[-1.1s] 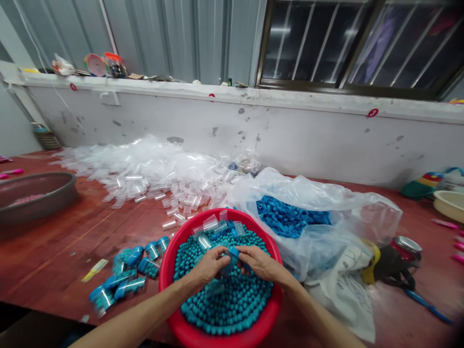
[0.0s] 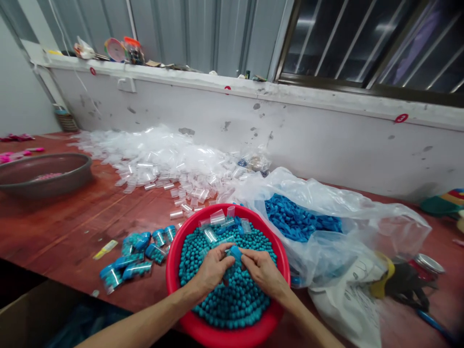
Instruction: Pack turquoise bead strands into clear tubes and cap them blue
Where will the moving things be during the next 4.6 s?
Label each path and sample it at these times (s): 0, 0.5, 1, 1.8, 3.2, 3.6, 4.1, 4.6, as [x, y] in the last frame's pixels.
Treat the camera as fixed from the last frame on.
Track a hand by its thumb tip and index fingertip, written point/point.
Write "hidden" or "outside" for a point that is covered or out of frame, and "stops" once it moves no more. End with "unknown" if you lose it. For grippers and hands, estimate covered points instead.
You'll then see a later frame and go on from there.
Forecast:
clear tube of turquoise beads: [229, 266] [228, 268] [230, 266] [228, 266] [225, 282] [222, 284] [225, 284] [224, 278]
blue cap: [235, 253] [234, 255] [236, 252] [233, 257] [230, 272] [225, 274] [227, 275] [226, 269]
left hand: [237, 258]/[238, 246] [235, 265]/[235, 244] [235, 264]/[236, 244] [233, 268]/[235, 249] [231, 276]/[236, 265] [231, 276]/[231, 267] [231, 276]/[233, 270] [229, 275]/[233, 257]
right hand: [240, 255]/[235, 265] [241, 257]/[239, 271] [243, 257]/[234, 255] [240, 265]/[230, 258] [236, 280]/[226, 274] [233, 283]/[223, 280] [237, 286]/[228, 277] [221, 309]/[228, 257]

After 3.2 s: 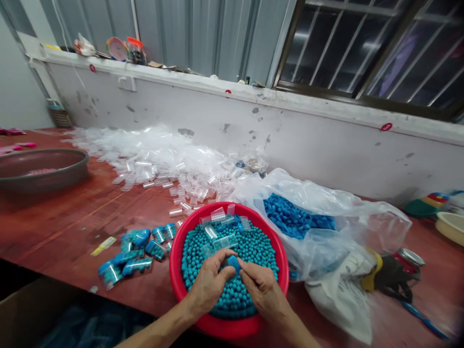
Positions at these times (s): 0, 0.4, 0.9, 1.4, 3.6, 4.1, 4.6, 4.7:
clear tube of turquoise beads: [230, 271] [226, 273] [229, 272] [227, 267] [101, 255] stops
blue cap: [233, 262] [229, 264] [231, 264] [229, 260] [115, 252] stops
clear tube of turquoise beads: hidden hidden hidden hidden hidden [236, 262] [245, 267] [245, 268]
blue cap: hidden hidden hidden hidden [256, 236] [250, 245] [256, 243] [260, 244]
right hand: [239, 271]/[229, 266] [237, 273]/[226, 271] [240, 276]/[231, 268] [224, 299]/[230, 250] [260, 242]/[257, 241] [256, 248]/[250, 235] [261, 248]/[255, 240] [264, 249]/[259, 243]

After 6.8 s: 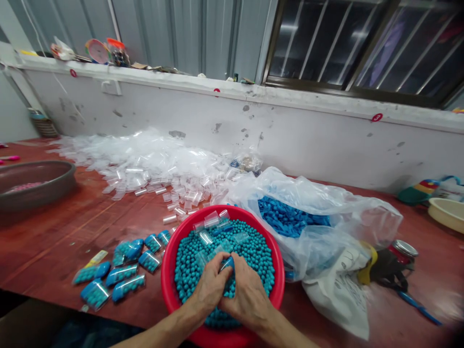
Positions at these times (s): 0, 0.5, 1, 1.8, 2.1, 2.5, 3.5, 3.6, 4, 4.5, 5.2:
clear tube of turquoise beads: [228, 272] [169, 243] [145, 248] stops
blue cap: [228, 263] [177, 241] [150, 239] stops
clear tube of turquoise beads: hidden [220, 253] [221, 251] [227, 243] [230, 242] [228, 241] [231, 255] [232, 256] [233, 263] [223, 267] [225, 267]
blue cap: hidden hidden hidden [228, 274] [228, 274] [228, 274] [251, 251] [255, 247] [250, 248] [243, 252] [230, 255]
left hand: [232, 269]/[237, 260] [178, 244]/[179, 236] [216, 250]/[217, 243] [229, 249]/[231, 243] [221, 249]/[226, 235] [230, 245]/[232, 240] unknown
right hand: [218, 295]/[226, 255] [229, 247]/[228, 237] [233, 233]/[234, 230] [234, 247]/[228, 243] [241, 245]/[239, 242] [232, 244]/[227, 241] [254, 252]/[250, 246] [256, 249]/[251, 242] [254, 252]/[249, 247] [250, 257]/[241, 248] [239, 257]/[231, 265]

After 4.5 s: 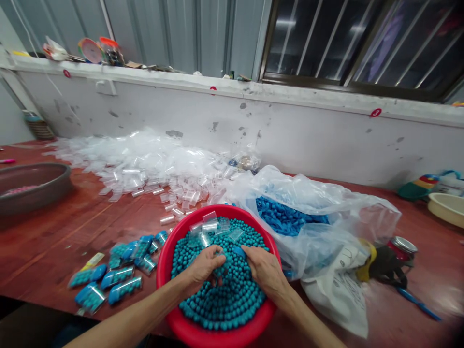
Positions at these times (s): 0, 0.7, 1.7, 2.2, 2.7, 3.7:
clear tube of turquoise beads: [219, 268] [221, 268] [221, 272] [224, 277] [197, 261] [148, 260]
blue cap: [239, 252] [226, 256] [225, 264] [225, 267] [202, 250] [154, 250]
left hand: [229, 257]/[225, 257] [228, 262]/[228, 253] [229, 267]/[228, 256] [231, 273]/[236, 264] [202, 251]/[202, 241] [221, 325]/[230, 316]
right hand: [247, 257]/[238, 248] [235, 258]/[227, 266] [234, 265]/[230, 246] [217, 298]/[227, 244] [243, 249]/[236, 231] [247, 304]/[235, 273]

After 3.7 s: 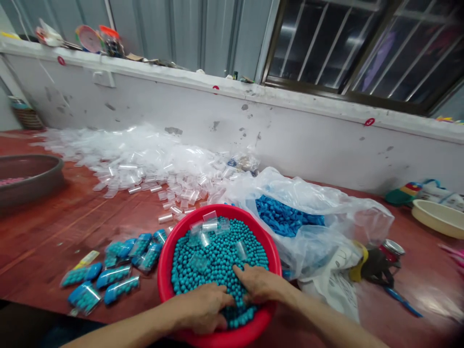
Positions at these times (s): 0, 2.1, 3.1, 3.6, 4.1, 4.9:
handful of blue caps: hidden [270, 203] [267, 211] [265, 215] [251, 222] [247, 248]

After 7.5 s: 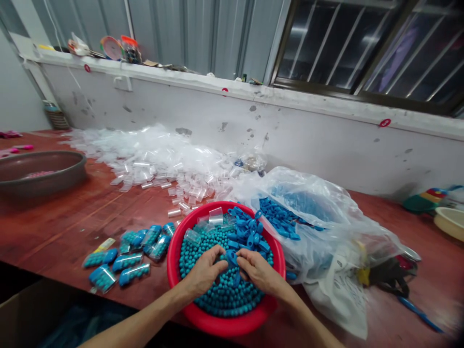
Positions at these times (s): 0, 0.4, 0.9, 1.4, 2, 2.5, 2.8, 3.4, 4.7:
clear tube of turquoise beads: [225, 265] [228, 266] [225, 272] [217, 271] [220, 267] [222, 272] [221, 273] [218, 271] [130, 239]
blue cap: [232, 257] [236, 259] [231, 265] [222, 259] [225, 256] [221, 259] [228, 258] [221, 258] [142, 235]
left hand: [228, 263]/[226, 261] [228, 265]/[228, 264] [228, 272]/[233, 253] [226, 260]/[226, 254] [224, 262]/[226, 254] [228, 265]/[232, 258] [228, 260]/[230, 252] [228, 264]/[227, 251] [205, 250]/[212, 249]
right hand: [240, 258]/[239, 266] [241, 255]/[241, 259] [234, 262]/[239, 269] [237, 260]/[234, 257] [222, 269]/[229, 237] [213, 295]/[220, 244] [225, 284]/[236, 235] [213, 290]/[221, 248] [226, 245]/[219, 248]

